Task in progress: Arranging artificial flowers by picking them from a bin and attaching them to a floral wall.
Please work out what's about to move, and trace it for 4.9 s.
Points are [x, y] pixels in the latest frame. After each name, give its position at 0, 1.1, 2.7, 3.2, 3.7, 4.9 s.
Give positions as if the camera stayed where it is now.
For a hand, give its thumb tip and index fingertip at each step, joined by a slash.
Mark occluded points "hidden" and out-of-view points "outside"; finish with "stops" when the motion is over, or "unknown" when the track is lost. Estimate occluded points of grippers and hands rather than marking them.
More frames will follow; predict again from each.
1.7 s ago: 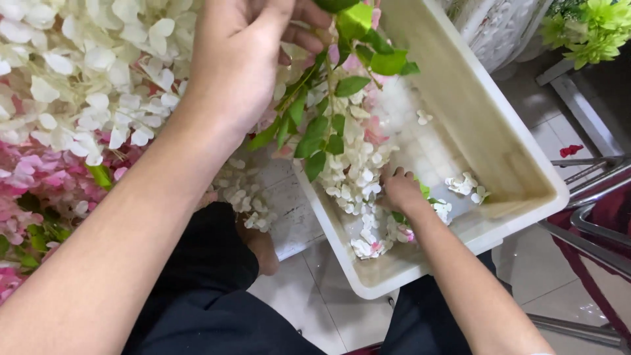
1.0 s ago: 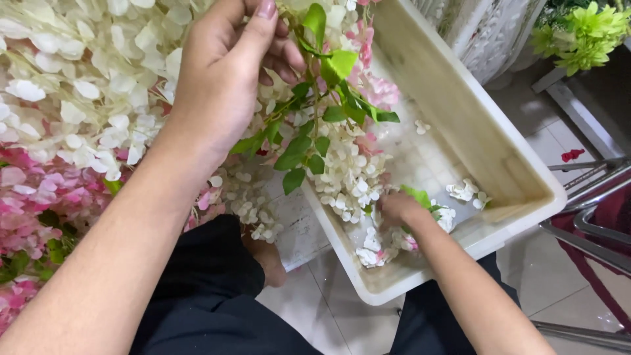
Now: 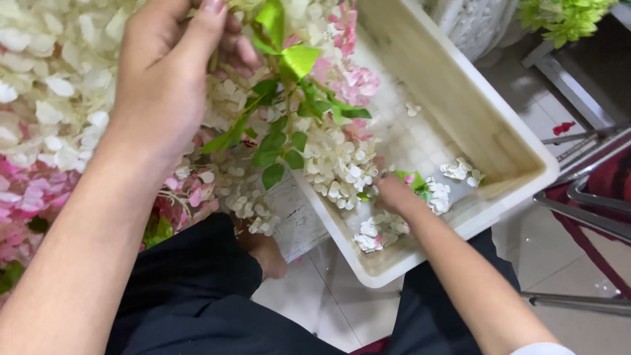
pink and white flower branch with green leaves: [315, 108] [299, 124] hidden hidden hidden hidden
small green leafy sprig with pink petals: [416, 184] [435, 189] stops
small white blossom: hidden hidden hidden hidden [370, 204] [393, 170]
right hand: [380, 204]/[376, 191] [400, 199]/[394, 187] [368, 231]/[362, 220] [374, 227]/[367, 221] [367, 217]/[365, 204] [391, 172]/[394, 158]

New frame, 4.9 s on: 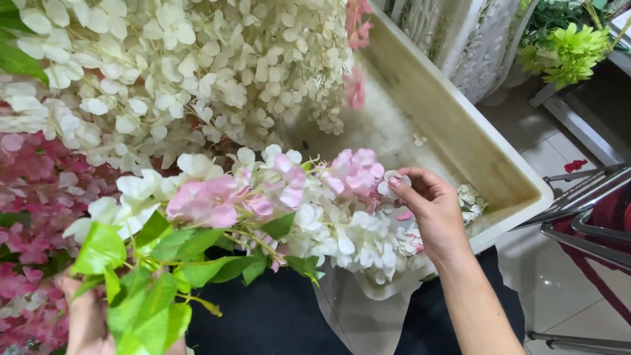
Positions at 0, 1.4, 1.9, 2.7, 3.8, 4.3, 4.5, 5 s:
small white blossom: [392, 182] [344, 169] [343, 174] [338, 192] [337, 214] [335, 211] [337, 205] [340, 209]
right hand: [390, 183]/[393, 173] [346, 172]/[346, 163] [346, 177]/[350, 165] [347, 195]/[342, 183] [337, 228]/[344, 207] [335, 222]/[343, 211] [341, 225]/[340, 210] [339, 220]/[346, 210]

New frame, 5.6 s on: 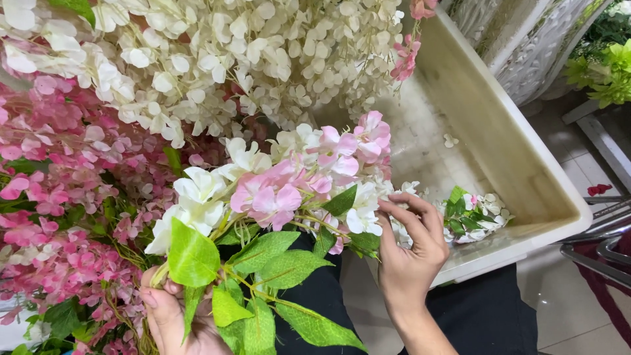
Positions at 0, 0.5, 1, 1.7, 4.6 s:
right hand: [380, 211]/[380, 204] [380, 234]/[372, 219] [373, 232]/[376, 221] [380, 232]/[387, 215] [442, 189]/[438, 174]

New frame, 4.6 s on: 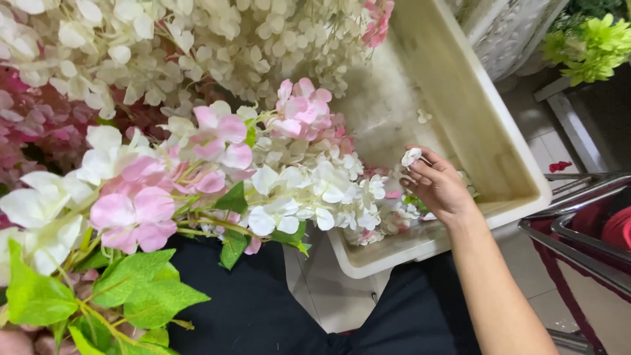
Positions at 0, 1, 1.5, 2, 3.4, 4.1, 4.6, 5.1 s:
small white blossom: [411, 157] [406, 153] [414, 154] [431, 164] [349, 187] [354, 158] [347, 158] [343, 171]
right hand: [409, 166]/[406, 150] [409, 162]/[407, 140] [411, 158]/[406, 143] [410, 150]/[408, 142] [339, 193]/[330, 175] [351, 164]/[350, 153] [342, 170]/[345, 159] [342, 184]/[339, 175]

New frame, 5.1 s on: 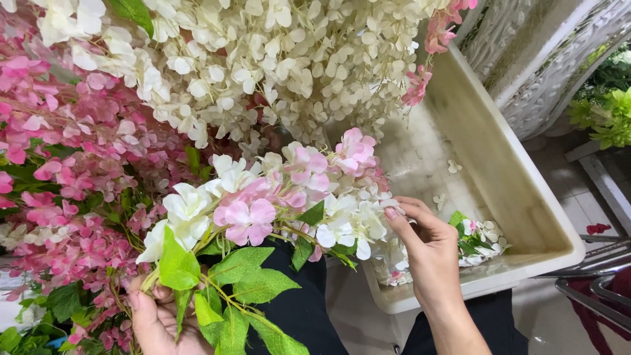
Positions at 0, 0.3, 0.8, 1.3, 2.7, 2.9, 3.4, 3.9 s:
right hand: [388, 216]/[386, 209] [398, 211]/[390, 204] [395, 213]/[389, 204] [394, 219]/[389, 207] [382, 223]/[373, 209] [388, 228]/[374, 212] [387, 220]/[379, 204] [375, 225]/[377, 216]

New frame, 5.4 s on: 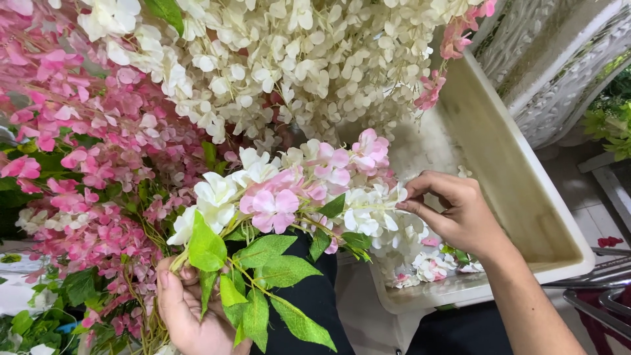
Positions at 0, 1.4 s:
right hand: [399, 206]/[405, 202] [398, 225]/[400, 213]

